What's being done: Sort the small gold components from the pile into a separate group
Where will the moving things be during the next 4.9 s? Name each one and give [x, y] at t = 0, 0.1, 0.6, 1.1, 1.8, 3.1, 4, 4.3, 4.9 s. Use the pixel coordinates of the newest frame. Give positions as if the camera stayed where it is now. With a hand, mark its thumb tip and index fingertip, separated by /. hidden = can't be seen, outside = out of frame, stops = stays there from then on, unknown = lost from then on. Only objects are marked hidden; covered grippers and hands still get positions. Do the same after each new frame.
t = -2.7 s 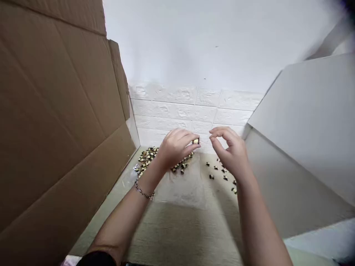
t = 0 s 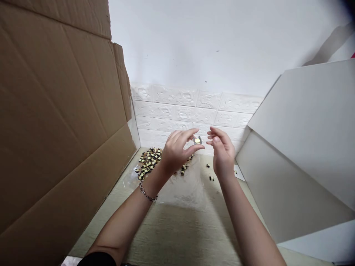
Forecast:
small gold and black component: [197, 140] [198, 141] [204, 141] [206, 146] [204, 152] [196, 140] [197, 141] [195, 140] [192, 138]
left hand: [205, 148]/[198, 131] [205, 149]/[198, 129] [206, 161]/[198, 127] [202, 153]/[205, 138] [205, 158]/[209, 150] [199, 144]/[198, 135] [200, 144]/[199, 136] [199, 143]/[198, 136] [197, 140]/[194, 134]
right hand: [215, 137]/[211, 129] [209, 141]/[205, 130] [208, 138]/[201, 137] [207, 141]/[203, 147] [201, 146]/[198, 149] [208, 140]/[207, 142] [204, 143]/[203, 143] [204, 145]/[204, 145] [203, 150]/[201, 147]

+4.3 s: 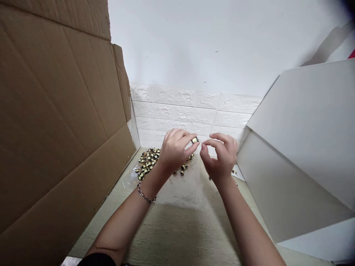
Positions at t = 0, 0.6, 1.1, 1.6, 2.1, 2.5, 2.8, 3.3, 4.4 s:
right hand: [204, 145]/[203, 145] [202, 150]/[200, 147] [203, 146]/[204, 147] [215, 140]/[214, 142] [209, 144]/[213, 141] [208, 142]/[207, 143] [205, 143]/[202, 142] [206, 141]/[204, 141] [206, 140]/[204, 138]

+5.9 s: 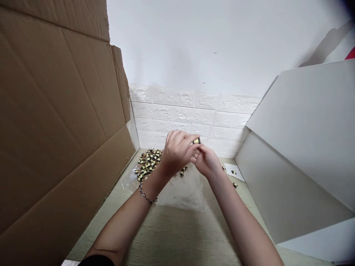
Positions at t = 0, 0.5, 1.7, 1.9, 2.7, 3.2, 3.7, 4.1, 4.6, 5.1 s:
small gold and black component: [196, 141] [197, 142] [199, 143] [201, 145] [200, 144] [200, 144] [210, 144] [203, 154] [195, 142] [194, 141]
left hand: [198, 145]/[198, 137] [200, 148]/[200, 138] [202, 148]/[201, 141] [203, 149]/[203, 142] [202, 149]/[202, 138] [206, 152]/[198, 125] [195, 147]/[198, 133] [200, 156]/[209, 150] [199, 148]/[201, 139] [200, 145]/[199, 137]
right hand: [197, 141]/[196, 145] [212, 135]/[208, 130] [209, 137]/[207, 140] [205, 139]/[205, 141] [202, 138]/[200, 141] [203, 146]/[199, 136] [211, 139]/[206, 144] [200, 148]/[194, 147] [213, 135]/[207, 132] [202, 144]/[201, 143]

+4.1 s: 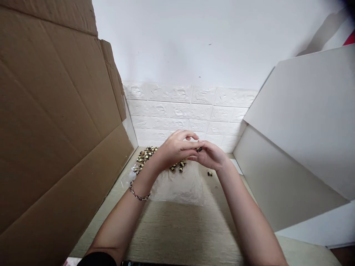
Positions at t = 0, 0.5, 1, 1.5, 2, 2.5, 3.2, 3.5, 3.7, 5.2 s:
small gold and black component: [199, 149] [191, 138] [190, 136] [192, 136] [194, 137] [194, 137] [193, 136] [190, 131] [189, 132] [194, 139]
left hand: [197, 151]/[205, 145] [195, 144]/[197, 135] [196, 141]/[194, 132] [196, 138]/[196, 133] [193, 137]/[197, 143] [196, 141]/[199, 135] [193, 136]/[197, 135] [193, 134]/[193, 131] [193, 135]/[192, 130] [199, 143]/[197, 138]
right hand: [196, 143]/[191, 142] [209, 130]/[203, 127] [198, 139]/[197, 138] [198, 139]/[197, 140] [199, 138]/[198, 139] [200, 138]/[199, 140] [197, 138]/[197, 138] [197, 137]/[197, 138] [197, 138]/[196, 137] [202, 136]/[201, 137]

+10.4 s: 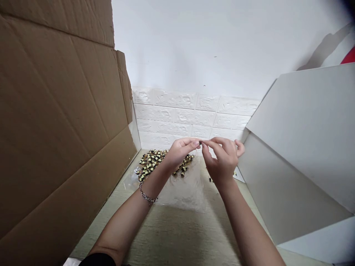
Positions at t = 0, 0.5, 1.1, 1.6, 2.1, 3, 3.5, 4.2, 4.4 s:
left hand: [200, 142]/[202, 146] [202, 143]/[206, 142] [199, 142]/[203, 145] [198, 142]/[200, 148] [198, 142]/[198, 138] [198, 145]/[199, 139] [204, 146]/[203, 141] stops

